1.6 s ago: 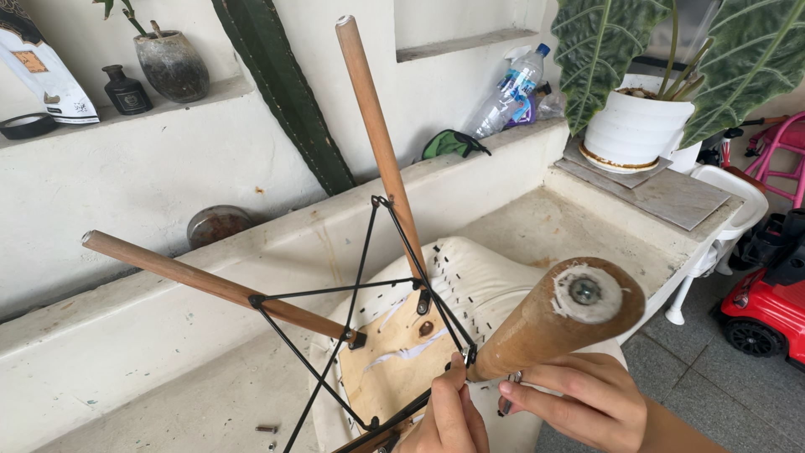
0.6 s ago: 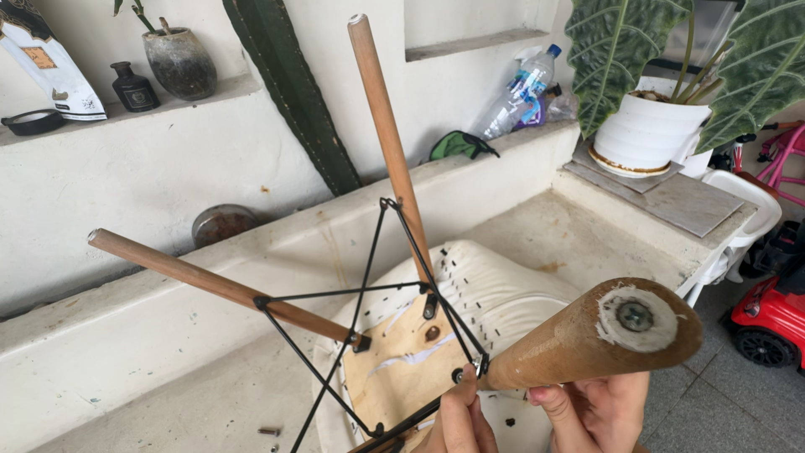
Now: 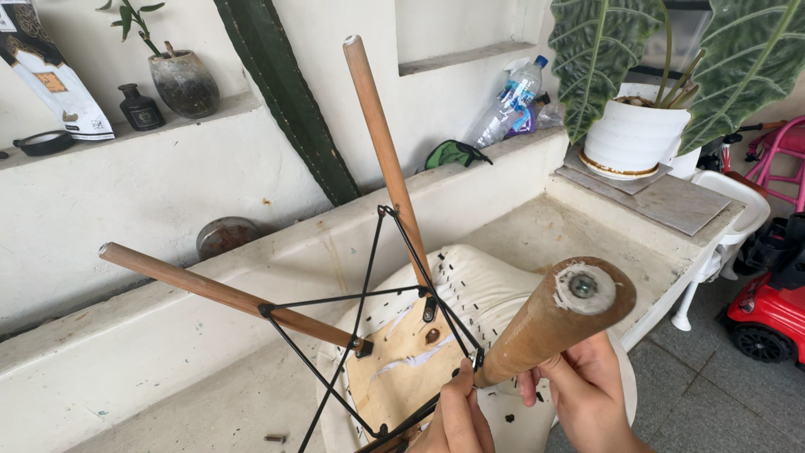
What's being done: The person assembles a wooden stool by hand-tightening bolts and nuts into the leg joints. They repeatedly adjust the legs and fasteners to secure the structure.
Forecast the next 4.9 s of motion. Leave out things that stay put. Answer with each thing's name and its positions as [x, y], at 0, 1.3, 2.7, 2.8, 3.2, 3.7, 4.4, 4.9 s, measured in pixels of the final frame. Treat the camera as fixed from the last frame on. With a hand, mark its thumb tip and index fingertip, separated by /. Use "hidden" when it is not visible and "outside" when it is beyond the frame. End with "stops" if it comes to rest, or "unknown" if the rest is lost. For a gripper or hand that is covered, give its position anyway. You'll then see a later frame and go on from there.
small steel wrench: [477, 362] [477, 369] [469, 376] [474, 372] [474, 370] [476, 369] [455, 379] [476, 368]
left hand: [461, 392]/[460, 374] [463, 393]/[467, 379] [466, 391]/[454, 384] [468, 390]/[457, 383] [470, 386]/[459, 382] [470, 381]/[464, 385] [446, 393]/[444, 366] [461, 396]/[455, 360]
right hand: [542, 349]/[539, 330] [523, 330]/[519, 310] [515, 374]/[525, 356] [516, 373]/[523, 355] [522, 371]/[521, 385] [529, 374]/[530, 424] [524, 379]/[523, 393] [522, 381]/[531, 410]

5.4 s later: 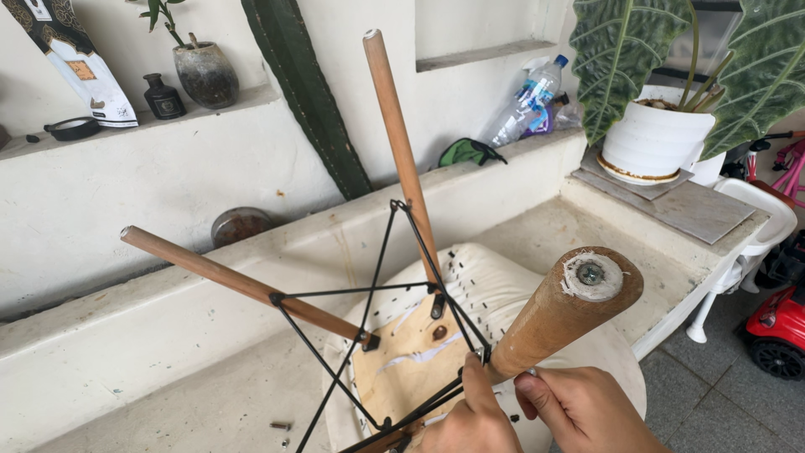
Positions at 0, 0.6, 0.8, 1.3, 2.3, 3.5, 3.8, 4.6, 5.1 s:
small steel wrench: [484, 360] [483, 355] [484, 353] [485, 357] [464, 369] [480, 362] [482, 363] [442, 364] [438, 343]
left hand: [488, 395]/[457, 350] [513, 376]/[466, 371] [500, 372]/[461, 349] [475, 378]/[468, 342] [459, 412]/[443, 360] [479, 388]/[457, 365] [471, 393]/[465, 356] [442, 388]/[439, 357] [473, 357]/[475, 350]
right hand: [523, 384]/[534, 405] [525, 367]/[523, 410] [530, 367]/[523, 410] [537, 368]/[528, 416] [527, 371]/[528, 419] [521, 375]/[522, 415] [528, 380]/[527, 418] [520, 371]/[526, 416] [523, 382]/[525, 398]

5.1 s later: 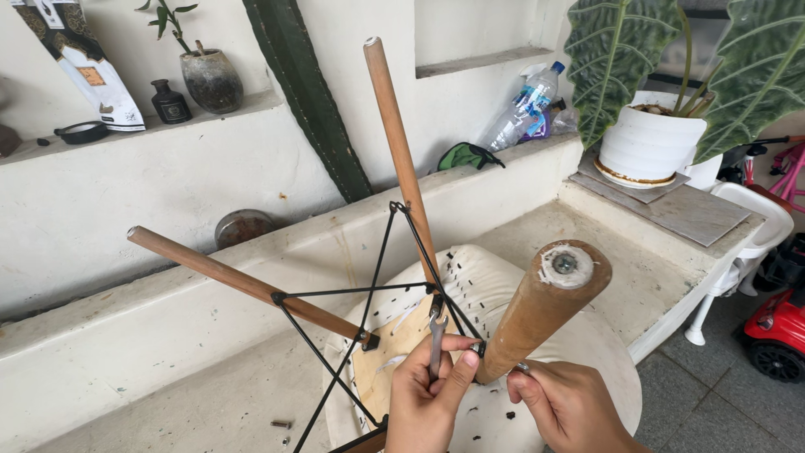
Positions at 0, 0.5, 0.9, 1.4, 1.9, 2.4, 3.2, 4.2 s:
small steel wrench: [436, 342] [435, 342] [439, 341] [432, 364] [433, 357] outside outside outside
metal hex key: [521, 367] [522, 371] [579, 330] [499, 322] [506, 323] [422, 441] hidden outside
dark metal bolt: [282, 424] [282, 424] [282, 424] [282, 424] [282, 424] [282, 424] [288, 426] outside
left hand: [471, 355]/[473, 349] [468, 354]/[471, 351] [466, 349]/[470, 352] [434, 359]/[429, 369] [432, 371]/[434, 372] outside outside outside
right hand: [520, 379]/[523, 396] [524, 375]/[524, 411] [567, 340]/[552, 363] [507, 336]/[491, 362] [517, 339]/[495, 363] [414, 449]/[400, 427] [305, 414]/[308, 412] outside

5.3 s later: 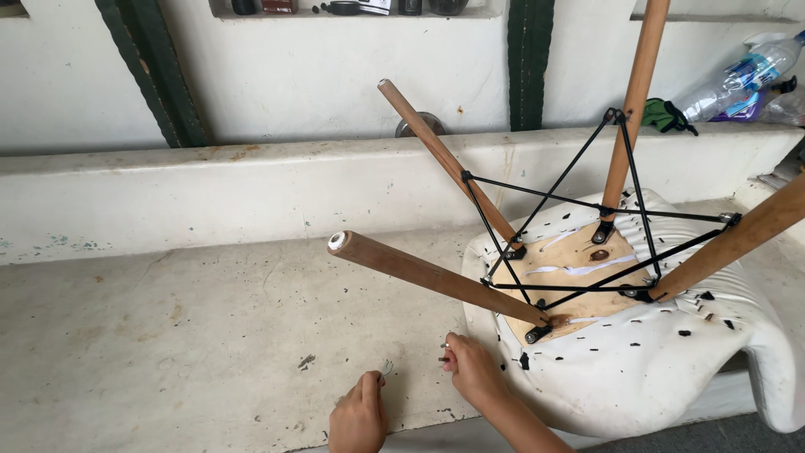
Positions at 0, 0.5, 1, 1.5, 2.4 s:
small steel wrench: [384, 371] [439, 325] [565, 199] [581, 166] [571, 148]
metal hex key: [445, 346] [519, 284] [608, 161] [615, 143] [583, 127]
dark metal bolt: [444, 360] [509, 278] [615, 133] [623, 109] [590, 98]
left hand: [379, 384]/[378, 381] [446, 324]/[457, 332] [560, 189]/[569, 183] [578, 156]/[580, 155] [583, 149]/[585, 152]
right hand: [456, 357]/[453, 353] [497, 306]/[526, 300] [594, 178]/[603, 175] [600, 155]/[622, 152] [569, 137]/[588, 133]

